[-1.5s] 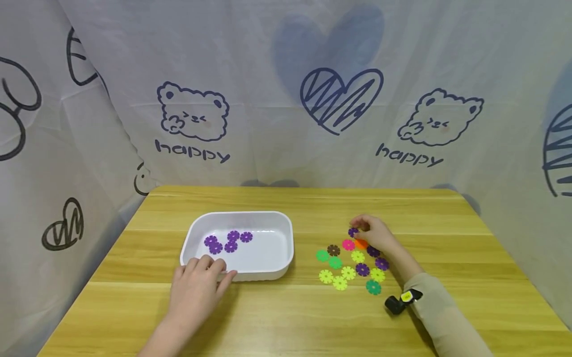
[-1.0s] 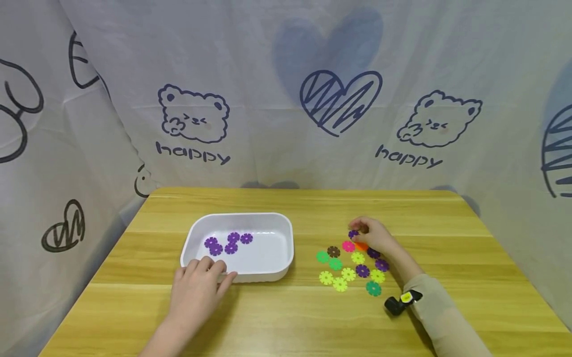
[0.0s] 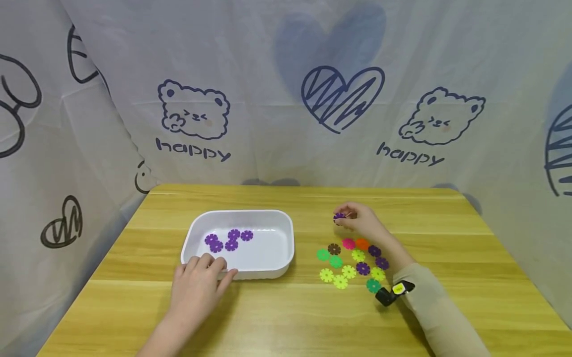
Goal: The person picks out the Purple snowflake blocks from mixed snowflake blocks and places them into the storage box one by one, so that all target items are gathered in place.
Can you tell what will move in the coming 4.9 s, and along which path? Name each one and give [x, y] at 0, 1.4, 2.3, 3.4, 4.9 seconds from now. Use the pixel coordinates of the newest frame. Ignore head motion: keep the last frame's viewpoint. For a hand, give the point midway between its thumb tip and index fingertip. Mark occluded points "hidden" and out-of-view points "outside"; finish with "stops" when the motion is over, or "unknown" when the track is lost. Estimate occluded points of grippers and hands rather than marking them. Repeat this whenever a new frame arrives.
purple snowflake block: [339, 217] [254, 233] [246, 249] stops
right hand: [331, 215] [254, 228] [248, 234] [315, 221] [355, 264]

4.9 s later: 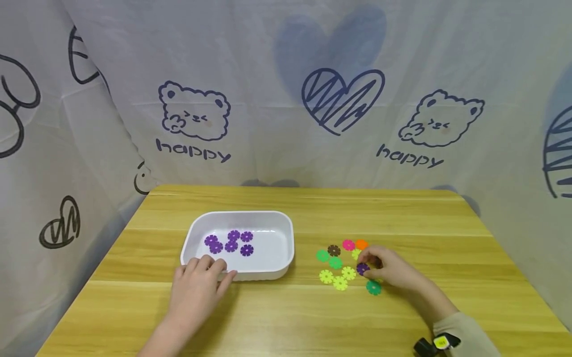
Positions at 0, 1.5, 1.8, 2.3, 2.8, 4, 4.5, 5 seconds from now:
purple snowflake block: [363, 269] [344, 244] [323, 236] [290, 229] [263, 229] [257, 241] stops
right hand: [355, 265] [336, 238] [317, 230] [286, 224] [262, 225] [252, 232] [275, 218] [315, 224]

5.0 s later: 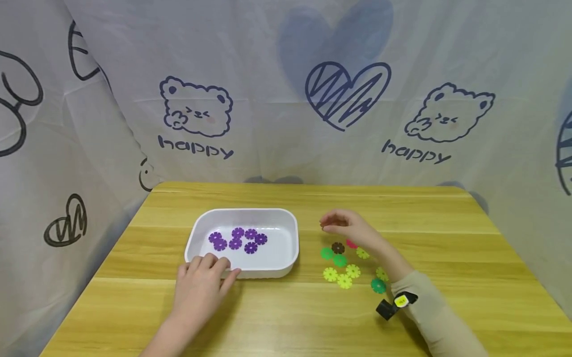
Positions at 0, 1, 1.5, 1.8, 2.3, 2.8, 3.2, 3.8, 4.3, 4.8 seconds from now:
purple snowflake block: [379, 250] [379, 250] [379, 249] [382, 248] [382, 249] [371, 238] [354, 231] [313, 219] [286, 217] [278, 220]
right hand: [319, 222] [373, 239] [368, 243] [369, 242] [373, 237] [363, 231] [349, 224] [313, 214] [286, 211] [276, 212]

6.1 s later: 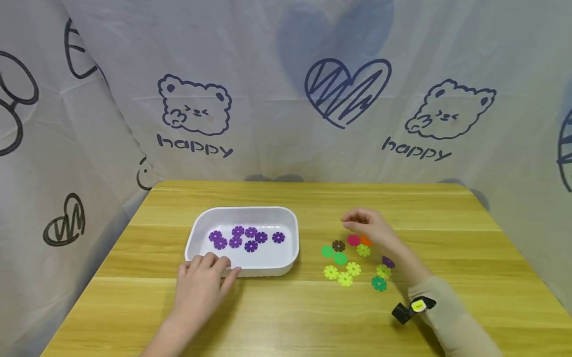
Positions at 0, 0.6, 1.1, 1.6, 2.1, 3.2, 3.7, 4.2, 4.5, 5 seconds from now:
purple snowflake block: [388, 262] [388, 262] [388, 261] [389, 261] [391, 262] [350, 238] [318, 232] [291, 231] [279, 233] [267, 243]
right hand: [339, 220] [373, 235] [380, 252] [378, 254] [381, 253] [344, 230] [313, 226] [288, 225] [275, 226] [261, 233]

